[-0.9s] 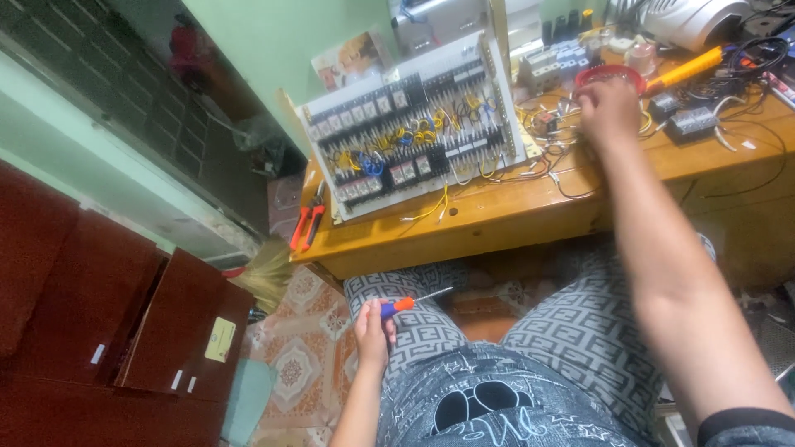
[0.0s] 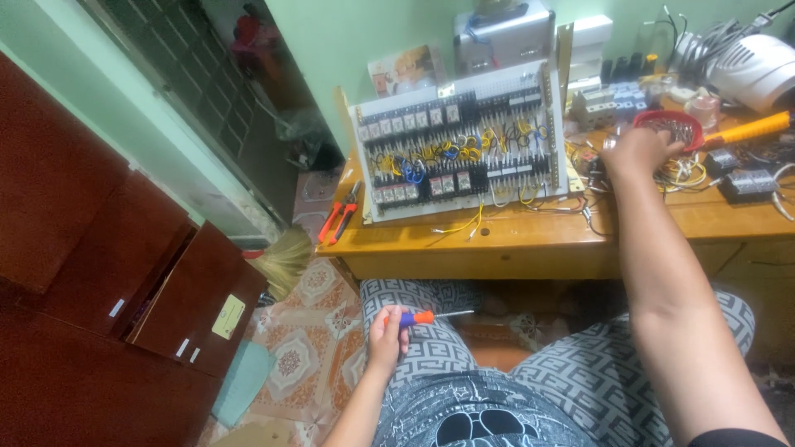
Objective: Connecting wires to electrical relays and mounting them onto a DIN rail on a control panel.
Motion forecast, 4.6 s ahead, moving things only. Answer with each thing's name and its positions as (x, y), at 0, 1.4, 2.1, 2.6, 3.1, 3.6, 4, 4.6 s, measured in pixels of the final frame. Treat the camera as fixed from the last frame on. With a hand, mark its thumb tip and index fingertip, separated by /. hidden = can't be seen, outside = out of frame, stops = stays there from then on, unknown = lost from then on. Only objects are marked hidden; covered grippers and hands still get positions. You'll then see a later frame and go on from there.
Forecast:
orange and purple screwdriver: (424, 317) (431, 320) (460, 283) (457, 293) (456, 311) (459, 324) stops
short black wire with white ferrules: hidden (534, 243) (482, 248) (477, 251) (486, 230) (481, 224) stops
left hand: (397, 309)/(410, 317) (422, 280)/(430, 297) (477, 255)/(482, 267) (471, 258)/(473, 269) (456, 277)/(461, 267) (460, 289)/(468, 285) stops
right hand: (600, 145)/(627, 149) (531, 226)/(524, 217) (490, 222)/(507, 219) (480, 234)/(491, 217) (485, 217)/(491, 206) (481, 210)/(481, 204) stops

